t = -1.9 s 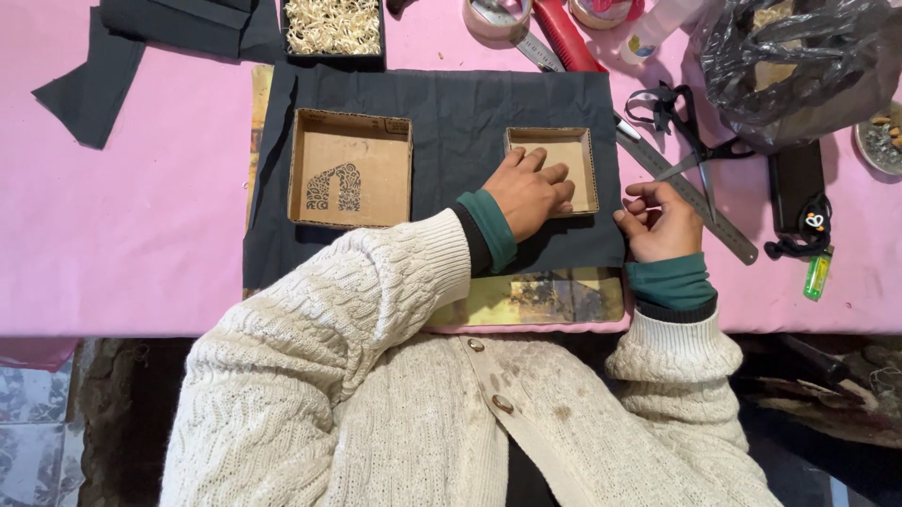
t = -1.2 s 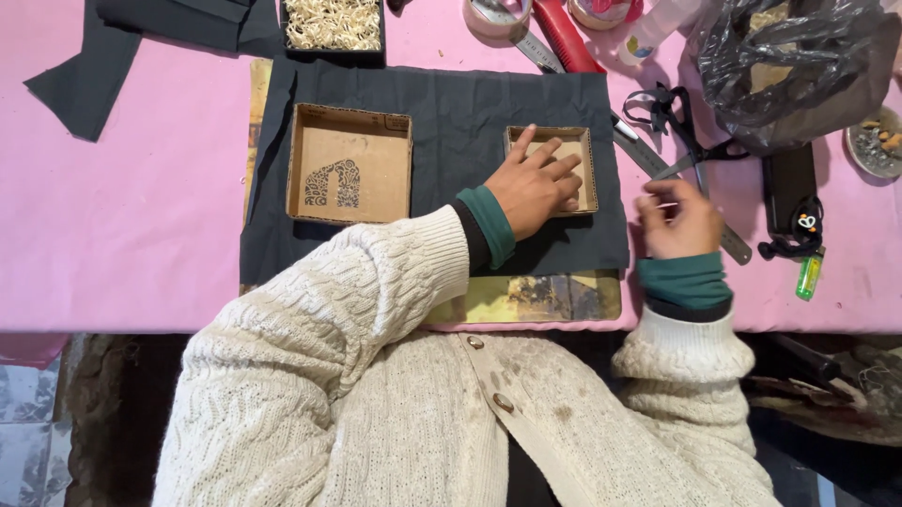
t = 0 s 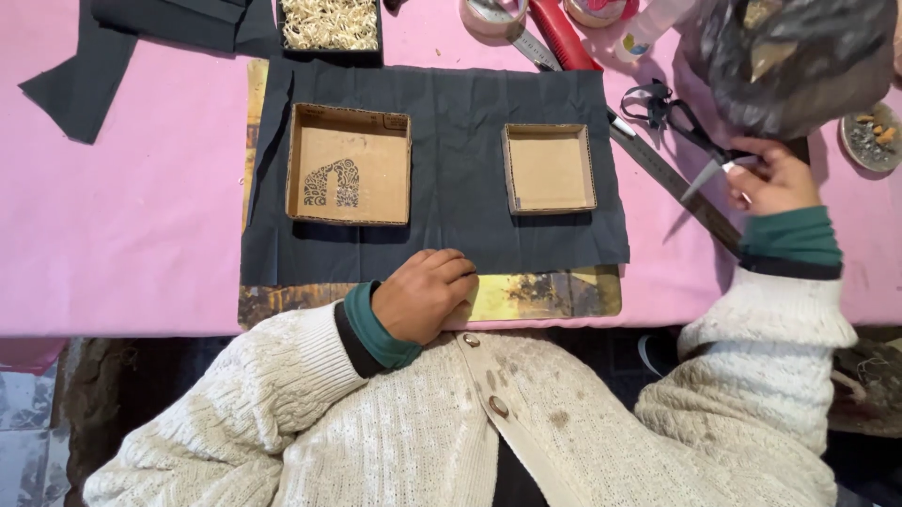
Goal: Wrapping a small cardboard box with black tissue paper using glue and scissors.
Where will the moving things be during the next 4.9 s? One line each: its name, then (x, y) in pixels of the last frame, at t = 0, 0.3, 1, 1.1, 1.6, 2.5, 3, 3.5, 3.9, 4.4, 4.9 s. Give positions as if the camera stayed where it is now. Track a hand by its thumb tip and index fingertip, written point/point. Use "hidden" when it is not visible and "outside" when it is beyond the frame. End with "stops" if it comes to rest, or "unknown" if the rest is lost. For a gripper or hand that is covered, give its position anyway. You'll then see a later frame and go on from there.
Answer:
black-handled scissors: (719, 159) (746, 214) (606, 336) (654, 327) (606, 291) (506, 310) (484, 286) (481, 276) (489, 268) (483, 251) (482, 235)
large black tissue paper sheet: (440, 169) (440, 169) (451, 161) (450, 161) (450, 157) (447, 155) (452, 154) (460, 146) (467, 148) stops
left hand: (464, 302)/(474, 280) (466, 301)/(473, 280) (467, 271)/(468, 264) (466, 269)/(466, 262) (456, 261)/(457, 249) (456, 245)/(449, 237) (466, 228)/(455, 229) (470, 233)/(460, 232) (473, 231)/(464, 231) (473, 234)/(470, 233) (471, 241)/(471, 231)
right hand: (738, 176)/(735, 145) (789, 238)/(755, 213) (659, 314)/(616, 313) (698, 295)/(648, 310) (591, 328)/(570, 296) (515, 318)/(501, 351) (481, 294)/(468, 321) (472, 287)/(468, 321) (481, 270)/(475, 309) (474, 258)/(474, 296) (474, 242)/(475, 283)

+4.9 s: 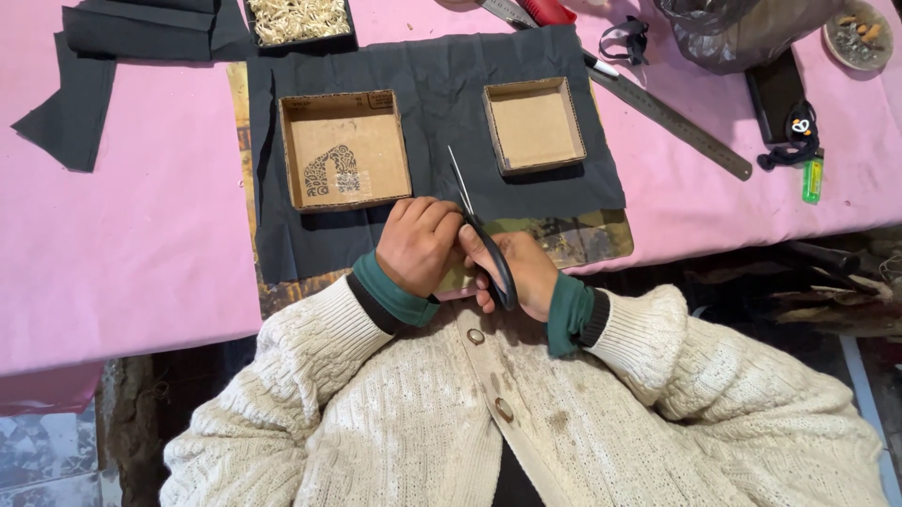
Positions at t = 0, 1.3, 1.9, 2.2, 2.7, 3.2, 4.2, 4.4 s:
black-handled scissors: (472, 223) (462, 189) (455, 172) (455, 170) (451, 159) (447, 147) (441, 121) (437, 114)
large black tissue paper sheet: (435, 146) (431, 145) (429, 145) (428, 144) (426, 143) (420, 141) (414, 143) (413, 143)
left hand: (462, 230)/(460, 221) (455, 226)/(451, 218) (450, 223)/(449, 220) (449, 222)/(449, 220) (448, 221)/(448, 218) stops
right hand: (465, 232)/(474, 273) (453, 194)/(465, 239) (443, 180)/(458, 223) (441, 177)/(459, 220) (436, 166)/(458, 209) (430, 154)/(456, 196) (424, 127)/(449, 169) (420, 119)/(447, 164)

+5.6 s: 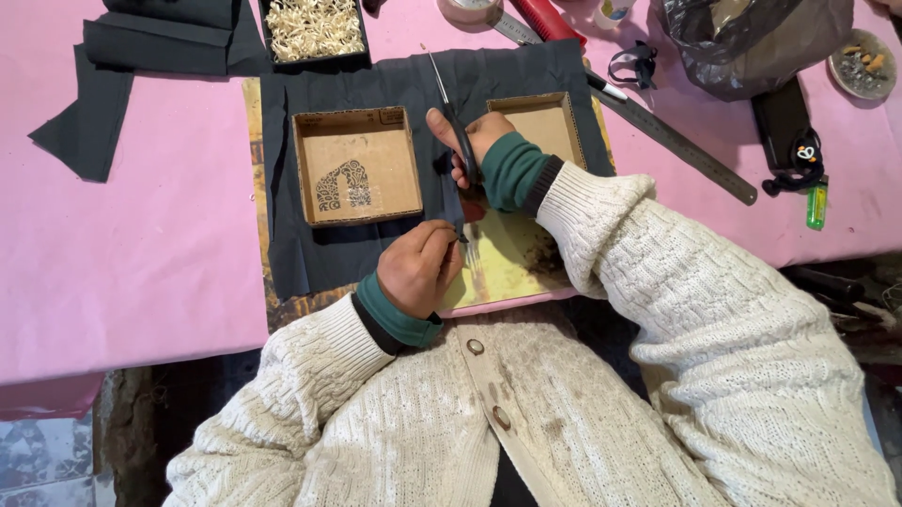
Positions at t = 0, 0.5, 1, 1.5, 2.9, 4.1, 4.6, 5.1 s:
black-handled scissors: (448, 110) (448, 101) (445, 92) (633, 105) (698, 167) stops
small plain cardboard box: (540, 130) (540, 130) (540, 130) (540, 130) (540, 130) (498, 145) (450, 192) (461, 199)
larger cardboard box with black print: (357, 166) (357, 166) (357, 166) (357, 166) hidden (62, 232) stops
large black tissue paper sheet: (427, 169) (425, 169) (361, 177) (355, 184) hidden (77, 236) stops
smaller black tissue paper piece: hidden hidden (533, 143) (533, 143) (533, 143) (500, 141) (457, 188) (466, 187)
left hand: (454, 240)/(456, 234) (455, 240)/(456, 235) (453, 246)/(454, 237) (426, 253)/(409, 232) unknown
right hand: (429, 117)/(459, 158) (427, 105)/(455, 148) (423, 93)/(453, 143) (600, 145)/(602, 117) (710, 222)/(759, 169) (538, 143)/(554, 139) (497, 191)/(504, 178) (515, 225)/(497, 190)

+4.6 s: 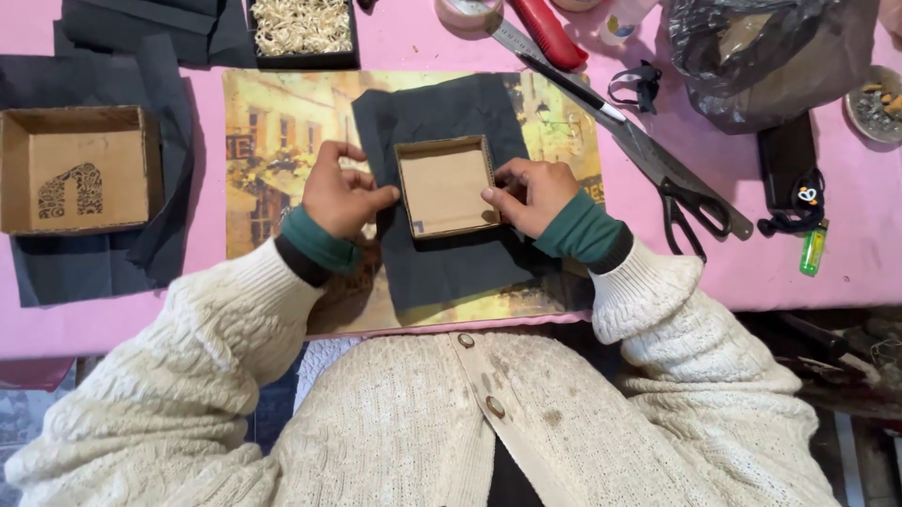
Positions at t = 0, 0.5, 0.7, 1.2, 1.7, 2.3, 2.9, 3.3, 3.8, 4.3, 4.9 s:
small plain cardboard box: (447, 186) (457, 186) (460, 182) (438, 133) (434, 145) (391, 139) (453, 153) (421, 127) (459, 147) (477, 227) (474, 243)
smaller black tissue paper piece: (451, 192) (460, 190) (464, 187) (457, 215) (609, 188) (543, 176) (505, 166) stops
clear plastic glue bottle: (626, 18) (626, 18) (626, 18) (626, 18) (626, 18) (626, 18) (627, 14) (659, 12) hidden hidden (533, 289)
left hand: (393, 191)/(356, 158) (445, 224)/(452, 192) (452, 244)/(452, 213) (372, 148)/(389, 147) (377, 161)/(400, 153) (349, 165)/(350, 152) (400, 153)/(425, 133) (362, 128)/(393, 112) (406, 149)/(433, 134) (417, 220)/(442, 200) (425, 230)/(452, 211)
right hand: (489, 197)/(496, 186) (504, 229)/(490, 194) (517, 221)/(513, 170) (512, 295)/(509, 277) (707, 166)/(709, 142) (617, 102)/(643, 86) outside (641, 15)/outside (623, 149)/(673, 65) (602, 260)/(634, 151) (546, 294)/(570, 221)

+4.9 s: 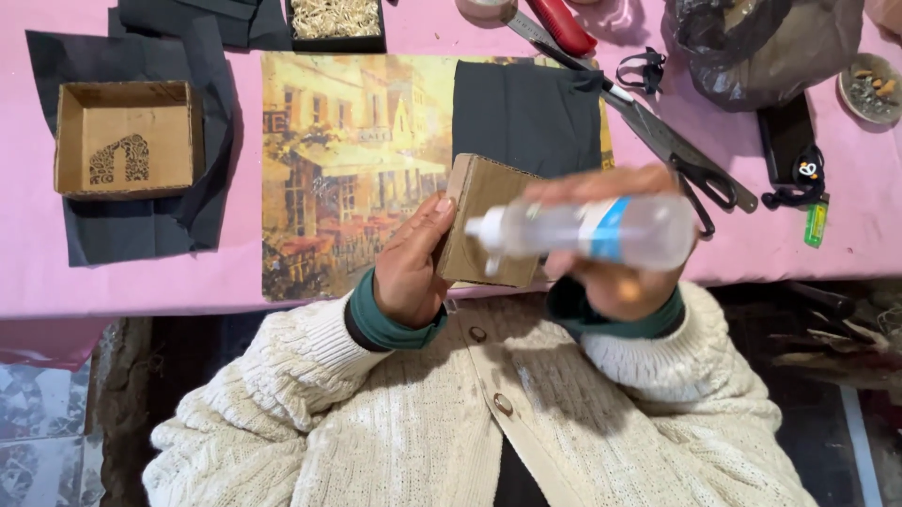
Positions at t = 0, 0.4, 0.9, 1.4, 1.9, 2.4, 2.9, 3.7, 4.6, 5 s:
small plain cardboard box: (492, 223) (498, 226) (491, 230) (485, 225) (471, 203) (458, 196) (457, 189) (451, 168) (463, 155) (460, 154)
clear plastic glue bottle: (589, 231) (618, 186) (613, 191) (623, 160) (654, 127) (676, 117) (633, 183) (638, 153) (593, 172) (583, 173)
left hand: (441, 210)/(468, 191) (444, 207)/(475, 187) (442, 217)/(475, 200) (427, 212)/(458, 187) (402, 195)/(439, 169) (382, 190)/(415, 156) (382, 185)/(411, 157) (381, 166)/(414, 135) (406, 159)/(438, 132) (408, 162)/(431, 134)
right hand: (569, 272)/(596, 196) (579, 236)/(616, 150) (554, 225)/(613, 158) (550, 187)/(605, 120) (578, 169)/(634, 95) (603, 158)/(657, 91) (574, 218)/(607, 157) (579, 194)/(616, 134) (530, 202)/(562, 140) (525, 218)/(567, 152)

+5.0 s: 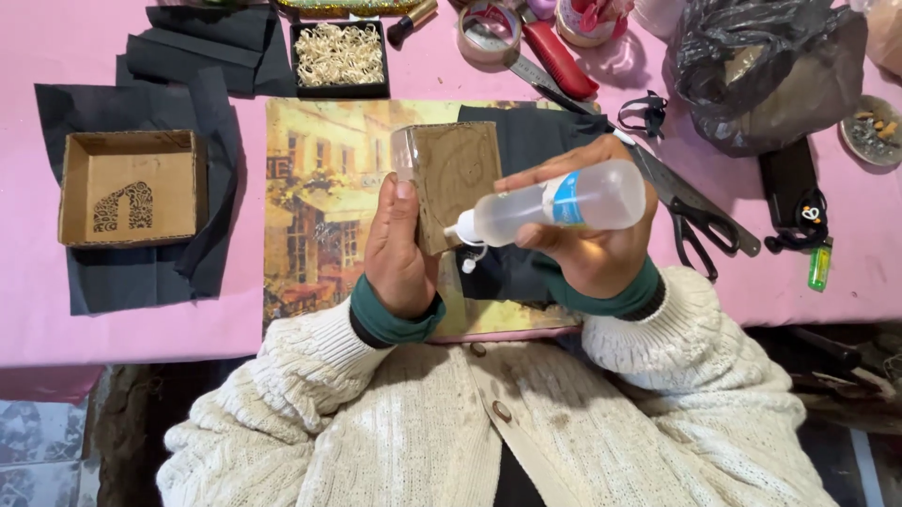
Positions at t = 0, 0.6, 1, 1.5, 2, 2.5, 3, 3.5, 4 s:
small plain cardboard box: (451, 184) (469, 204) (472, 206) (457, 189) (473, 210) (447, 201) (409, 192) stops
clear plastic glue bottle: (554, 207) (577, 157) (570, 201) (577, 202) (599, 144) (590, 192) (657, 73) (546, 81) hidden
left hand: (402, 192)/(424, 165) (413, 201)/(442, 178) (417, 199)/(452, 181) (393, 191)/(425, 171) (411, 202)/(444, 181) (386, 198)/(422, 179) (338, 195)/(372, 170) (333, 200)/(360, 174) (330, 201)/(360, 172)
right hand: (510, 245)/(547, 185) (533, 180)/(575, 124) (533, 231)/(561, 169) (539, 238)/(565, 183) (555, 175)/(599, 119) (593, 204)/(590, 160) (671, 87)/(641, 45) (556, 102)/(563, 62) (616, 52)/(635, 27)

